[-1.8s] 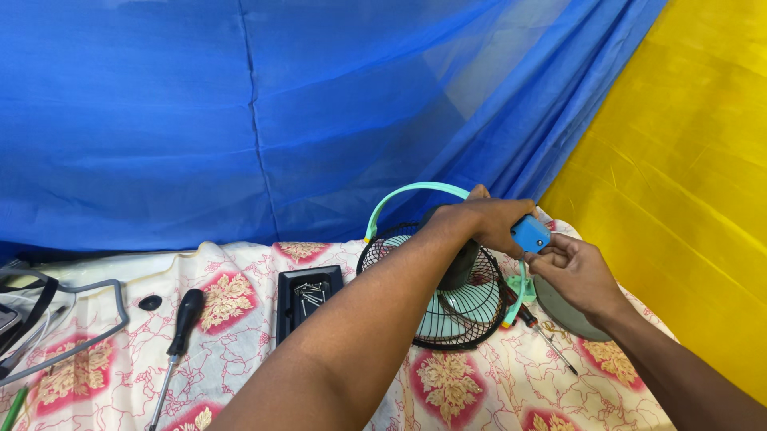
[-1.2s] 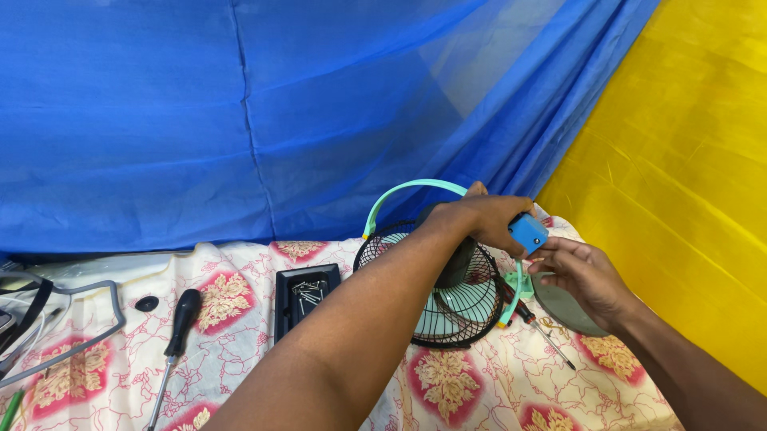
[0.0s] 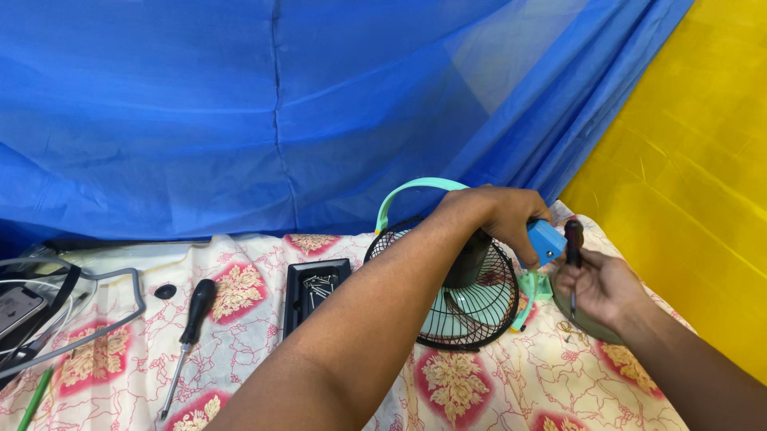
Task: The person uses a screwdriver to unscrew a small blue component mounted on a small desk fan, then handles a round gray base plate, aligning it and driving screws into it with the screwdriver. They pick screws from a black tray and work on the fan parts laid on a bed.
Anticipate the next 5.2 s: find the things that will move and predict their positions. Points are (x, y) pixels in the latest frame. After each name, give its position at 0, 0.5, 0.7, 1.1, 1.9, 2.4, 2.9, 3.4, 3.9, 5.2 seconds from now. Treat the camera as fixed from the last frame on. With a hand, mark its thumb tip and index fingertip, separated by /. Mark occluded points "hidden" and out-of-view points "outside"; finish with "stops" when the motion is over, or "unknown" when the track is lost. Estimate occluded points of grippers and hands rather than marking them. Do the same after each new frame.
red and black screwdriver: (574, 260) (604, 224) (595, 221) (578, 211) (580, 211) (583, 212) (567, 209) (558, 221) (557, 225) (564, 218)
left hand: (527, 274)/(536, 245) (523, 283)/(534, 246) (521, 287)/(531, 250) (523, 286)/(536, 247) (523, 287)/(537, 248) (522, 289)/(536, 251) (511, 320)/(517, 270) (514, 318)/(517, 268) (515, 325)/(514, 275) (522, 322)/(524, 271)
right hand: (580, 247)/(570, 252) (615, 216)/(600, 215) (609, 210)/(588, 212) (591, 196)/(573, 204) (596, 197)/(583, 204) (589, 193)/(582, 199) (596, 171)/(568, 188) (585, 177)/(557, 194) (586, 183)/(550, 196) (589, 177)/(574, 185)

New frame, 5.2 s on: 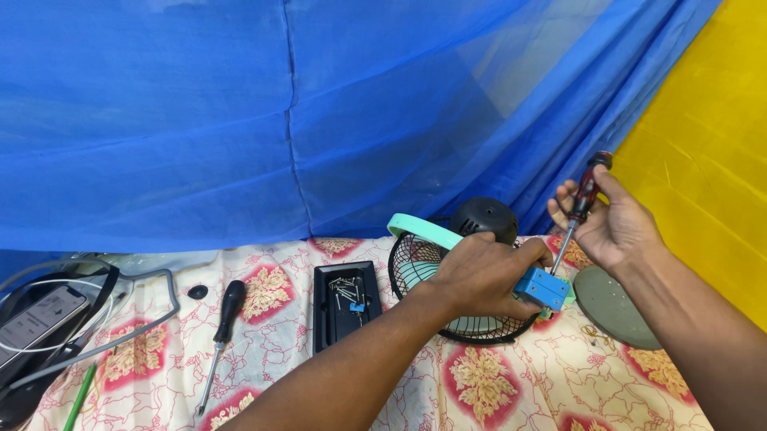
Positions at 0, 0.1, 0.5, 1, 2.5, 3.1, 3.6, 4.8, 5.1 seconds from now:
small desk fan with mint bracket and blue mount: (472, 271) (473, 271) (476, 272) (475, 280) (469, 297) (472, 299) (470, 302) (466, 310) (465, 312)
red and black screwdriver: (579, 213) (582, 214) (582, 212) (580, 213) (590, 231) (594, 234) (597, 238) (602, 243) (600, 245)
left hand: (539, 311)/(540, 262) (541, 310)/(543, 261) (543, 312)/(546, 259) (545, 316)/(546, 265) (536, 340)/(543, 283) (540, 344)/(544, 286) (539, 344)/(544, 287) (537, 355)/(545, 299) (536, 355)/(542, 299)
right hand: (603, 174)/(589, 182) (594, 171)/(586, 179) (608, 170)/(597, 179) (611, 162)/(594, 173) (613, 170)/(607, 179) (632, 157)/(604, 173) (645, 166)/(610, 184) (661, 179)/(622, 188) (646, 187)/(619, 198)

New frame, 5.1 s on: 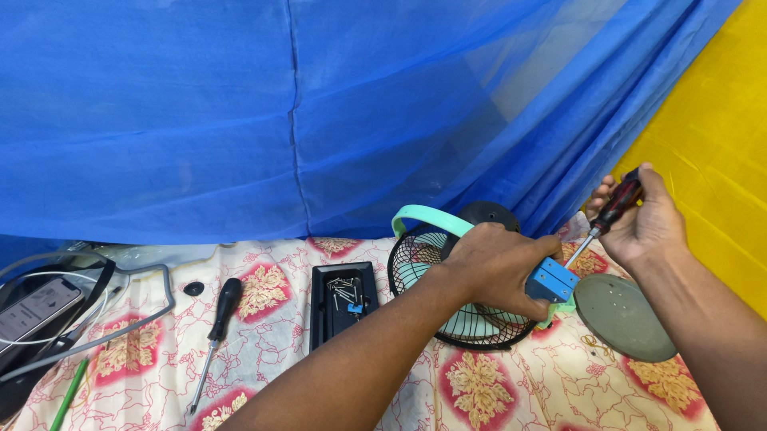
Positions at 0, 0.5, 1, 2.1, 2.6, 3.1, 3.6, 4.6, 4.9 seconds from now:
red and black screwdriver: (602, 223) (603, 223) (604, 223) (599, 230) (604, 243) (599, 231) (608, 237) (603, 233) (595, 234)
left hand: (544, 312)/(549, 262) (545, 308)/(550, 260) (543, 311)/(544, 265) (548, 315)/(541, 262) (549, 323)/(540, 267) (544, 315)/(537, 265) (546, 301)/(575, 255) (531, 293)/(573, 253) (527, 292)/(567, 255)
right hand: (647, 167)/(620, 178) (652, 176)/(629, 182) (662, 171)/(621, 174) (667, 188)/(619, 190) (664, 207)/(645, 210) (665, 186)/(628, 194) (676, 201)/(635, 206) (661, 205)/(639, 211) (646, 199)/(613, 200)

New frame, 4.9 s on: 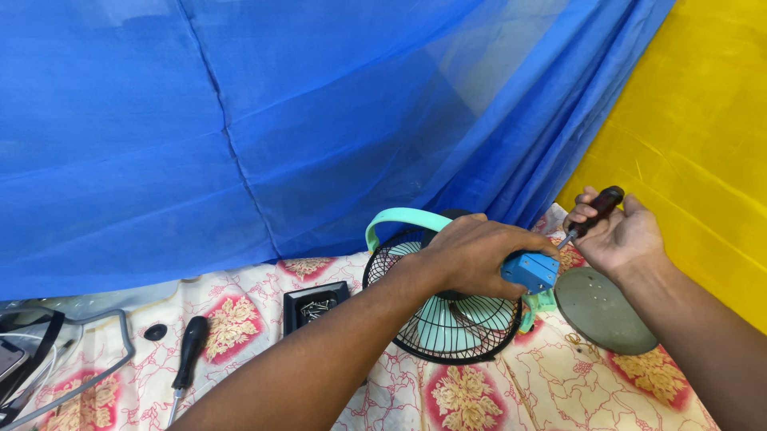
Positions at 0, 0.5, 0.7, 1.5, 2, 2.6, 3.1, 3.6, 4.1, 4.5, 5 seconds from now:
small desk fan with mint bracket and blue mount: (451, 289) (448, 285) (447, 283) (446, 278) (448, 277) (450, 277) (453, 274) stops
red and black screwdriver: (580, 226) (565, 222) (563, 221) (553, 212) (553, 208) (564, 213) (559, 203) stops
left hand: (519, 299)/(556, 256) (514, 300)/(535, 255) (513, 300)/(537, 256) (511, 291)/(534, 251) (516, 294)/(536, 250) (520, 286)/(544, 240) (519, 285)/(540, 244) (520, 288)/(537, 248) (523, 290)/(538, 248) stops
right hand: (627, 186)/(595, 190) (603, 184)/(570, 187) (593, 181)/(577, 190) (581, 177)/(562, 184) (580, 168)/(564, 175) (592, 173)/(574, 179) (589, 163)/(563, 169) (592, 166)/(571, 170) (585, 163)/(569, 170) stops

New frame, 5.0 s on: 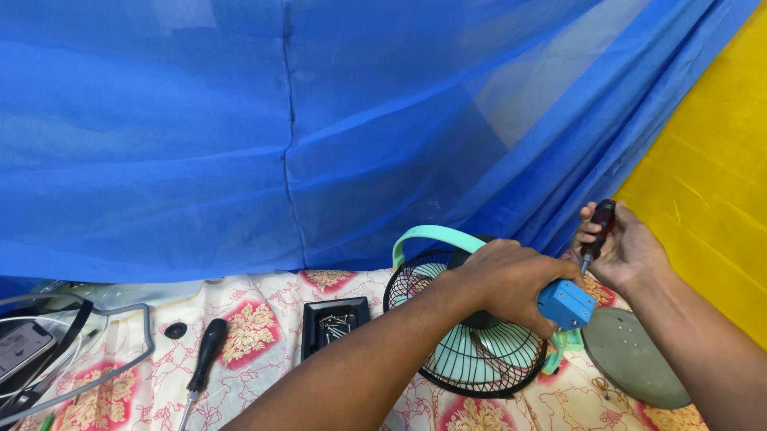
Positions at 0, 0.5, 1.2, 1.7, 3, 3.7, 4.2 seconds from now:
red and black screwdriver: (592, 245) (589, 246) (597, 249) (595, 248) (596, 250) (608, 263) (606, 261)
right hand: (623, 206)/(599, 212) (616, 206)/(592, 213) (611, 203)/(605, 211) (607, 204)/(603, 212) (590, 200)/(585, 216) (639, 241)/(621, 241) (642, 234)/(620, 237)

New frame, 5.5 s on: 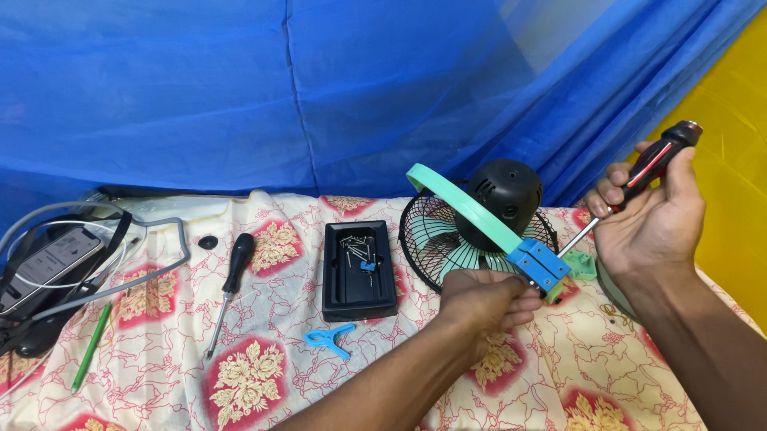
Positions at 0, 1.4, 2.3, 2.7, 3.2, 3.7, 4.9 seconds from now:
red and black screwdriver: (621, 196) (633, 196) (640, 195) (637, 197) (637, 198) (642, 198) (648, 197)
left hand: (525, 283)/(524, 286) (536, 276)/(542, 284) (549, 283)/(547, 286) (550, 282)/(547, 286) (547, 277)/(547, 282) (553, 283)/(549, 284) (565, 282)/(556, 277)
right hand: (694, 147)/(643, 154) (684, 142)/(681, 155) (729, 131)/(680, 143) (726, 114)/(687, 142) (707, 131)/(680, 152) (731, 142)/(677, 146) (743, 141)/(691, 147)

